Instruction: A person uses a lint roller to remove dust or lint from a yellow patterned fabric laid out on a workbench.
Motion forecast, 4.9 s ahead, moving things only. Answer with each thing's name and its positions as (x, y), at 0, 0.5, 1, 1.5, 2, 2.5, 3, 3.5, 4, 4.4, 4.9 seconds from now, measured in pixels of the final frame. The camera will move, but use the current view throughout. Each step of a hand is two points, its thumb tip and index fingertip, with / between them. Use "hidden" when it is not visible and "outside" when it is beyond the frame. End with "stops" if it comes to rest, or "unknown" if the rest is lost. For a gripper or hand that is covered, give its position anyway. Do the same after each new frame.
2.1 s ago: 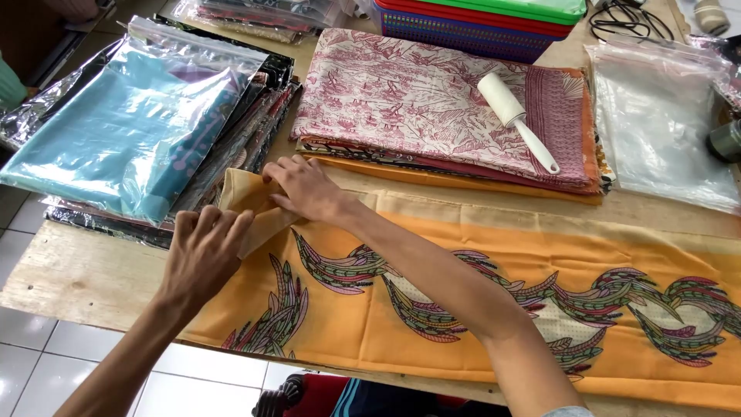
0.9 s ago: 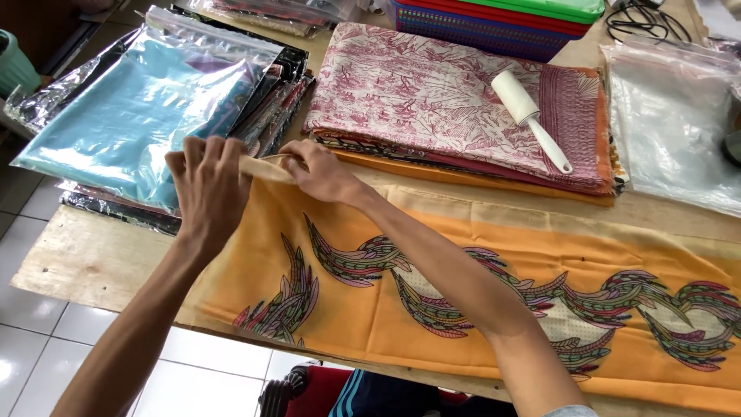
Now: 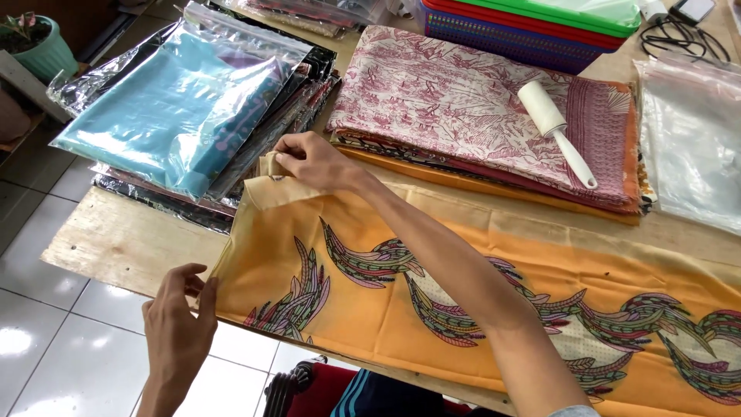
white lint roller: (553, 127) (553, 127) (553, 127) (553, 127) (553, 127) (553, 127) (553, 127) (553, 127) (550, 127) (518, 189) (536, 310)
left hand: (215, 283)/(203, 271) (242, 255)/(214, 233) (241, 248)/(223, 233) (251, 242)/(225, 224) (372, 247)/(368, 209) (341, 221)/(334, 175) (360, 234)/(355, 193) (392, 251)/(382, 206) (380, 255)/(370, 206) (421, 228)/(409, 178) (527, 321)/(491, 249)
right hand: (277, 160)/(274, 168) (290, 214)/(284, 172) (302, 137)/(298, 128) (285, 215)/(286, 189) (417, 265)/(418, 228) (646, 278)/(668, 243) (642, 276)/(664, 246) (634, 244)/(651, 218) (543, 155)/(554, 145) (517, 226)/(517, 228) (516, 352)/(523, 338)

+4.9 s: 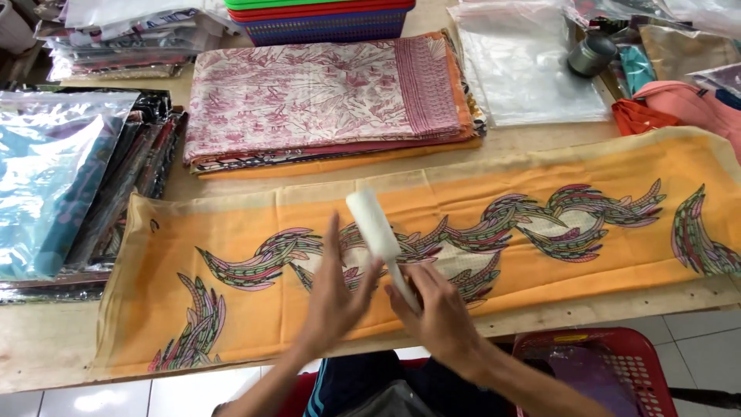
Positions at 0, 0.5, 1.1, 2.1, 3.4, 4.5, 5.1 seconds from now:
white lint roller: (386, 250) (385, 311) (347, 317) (158, 298) (249, 350) (346, 321) (309, 276)
left hand: (378, 262)/(335, 215) (380, 331)/(378, 312) (349, 354)/(334, 359) (162, 320)/(159, 341) (251, 373)/(232, 384) (342, 352)/(336, 351) (297, 301)/(295, 301)
right hand: (388, 291)/(393, 278) (408, 367)/(402, 338) (526, 196)/(530, 165) (520, 188)/(522, 153) stops

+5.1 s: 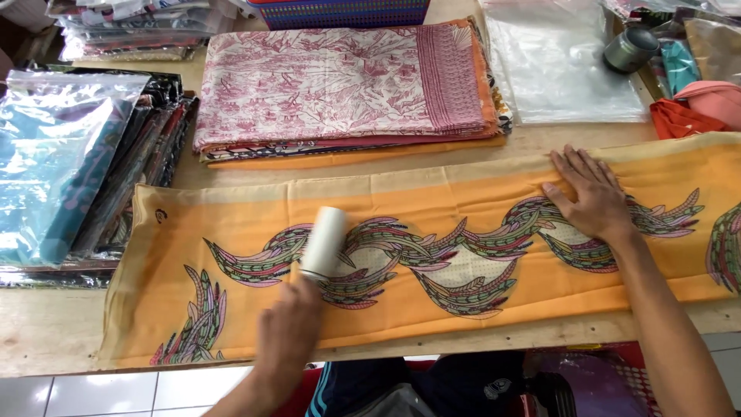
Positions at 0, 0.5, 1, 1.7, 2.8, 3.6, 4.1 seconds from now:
white lint roller: (316, 269) (188, 258) (338, 257) (188, 227) (183, 241) (365, 232) (298, 196)
left hand: (304, 294)/(301, 293) (194, 272)/(190, 300) (325, 276)/(322, 281) (193, 243)/(195, 273) (191, 264)/(187, 283) (347, 252)/(346, 257) (294, 226)/(289, 225)

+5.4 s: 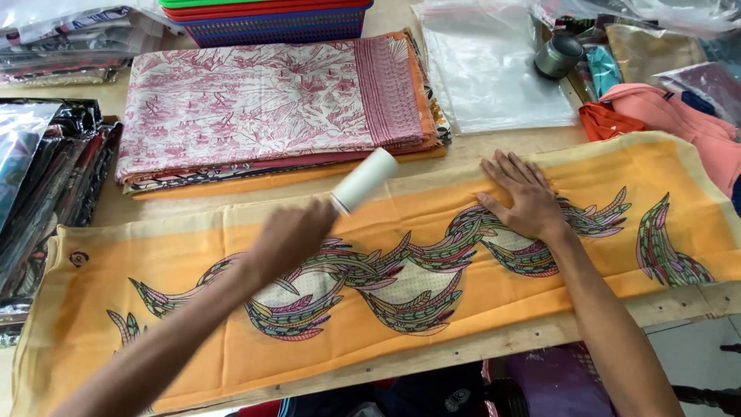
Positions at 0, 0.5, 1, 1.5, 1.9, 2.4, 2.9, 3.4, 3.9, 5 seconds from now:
white lint roller: (344, 199) (370, 259) (326, 194) (377, 264) (336, 195) (363, 185) (386, 184) (394, 191) (401, 215) (398, 242)
left hand: (317, 228)/(322, 216) (352, 272)/(344, 267) (313, 210)/(304, 213) (352, 276)/(347, 271) (320, 212)/(311, 212) (374, 201)/(389, 205) (344, 197)/(312, 141) (352, 194)/(334, 135) (318, 210)/(339, 179) (326, 217)/(344, 192)
right hand: (477, 196)/(480, 162) (477, 197)/(479, 160) (476, 197)/(480, 160) (477, 195)/(480, 160) (478, 197)/(480, 160) (412, 238)/(399, 216) (394, 242)/(387, 226) (407, 216)/(400, 196) (426, 225)/(413, 213) (425, 258)/(410, 232)

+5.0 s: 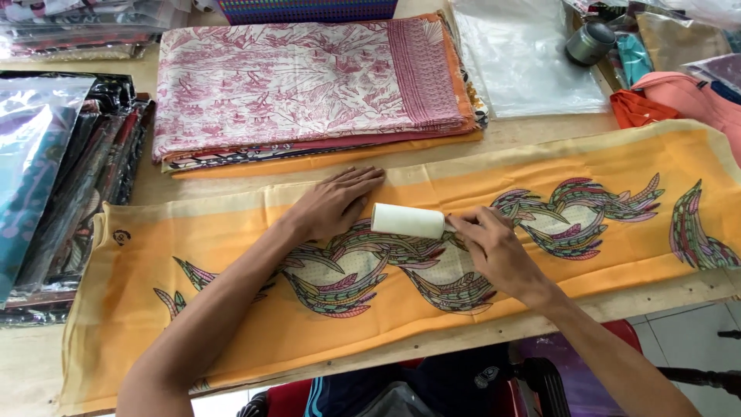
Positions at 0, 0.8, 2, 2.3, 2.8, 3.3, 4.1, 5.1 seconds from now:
white lint roller: (437, 225) (418, 262) (473, 221) (479, 259) (503, 312) (467, 231) (441, 238) (445, 287)
left hand: (367, 199)/(384, 175) (362, 198)/(385, 182) (415, 189)/(434, 184) (416, 200)/(435, 183) (419, 204)/(437, 182) (405, 194)/(420, 168) (358, 203)/(379, 187) (326, 216)/(335, 183)
right hand: (463, 241)/(450, 215) (446, 269)/(427, 261) (497, 240)/(486, 214) (504, 267)/(486, 258) (535, 317)/(506, 295) (489, 247)/(479, 222) (468, 245)/(450, 234) (470, 305)/(451, 280)

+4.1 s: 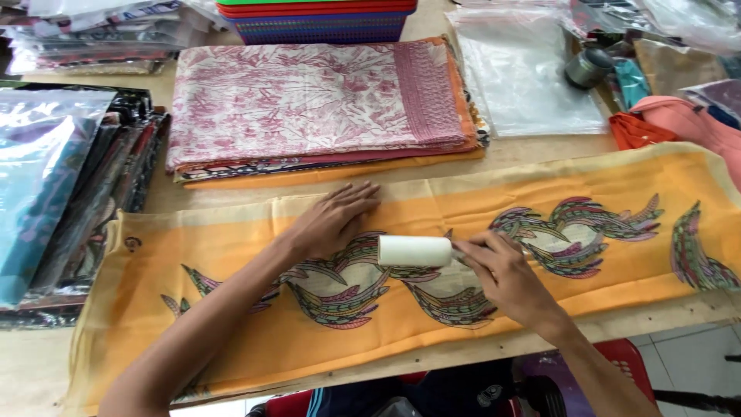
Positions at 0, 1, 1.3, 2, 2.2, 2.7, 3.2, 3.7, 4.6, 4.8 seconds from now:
white lint roller: (443, 251) (447, 300) (394, 252) (350, 250) (358, 307) (375, 303) (447, 260) (415, 338) (567, 281) (493, 321)
left hand: (362, 216)/(384, 200) (331, 227)/(341, 195) (286, 234)/(296, 205) (270, 223)/(289, 196) (267, 224)/(284, 192) (271, 226)/(282, 190) (309, 212)/(319, 194) (338, 200)/(335, 199) (388, 325)/(389, 248) (389, 324)/(389, 248)
right hand: (470, 259)/(453, 248) (471, 318)/(452, 293) (418, 263)/(397, 251) (386, 252)/(357, 245) (404, 305)/(363, 293) (408, 312)/(382, 298) (472, 278)/(455, 258) (435, 377)/(429, 342) (562, 321)/(576, 299) (501, 371)/(508, 343)

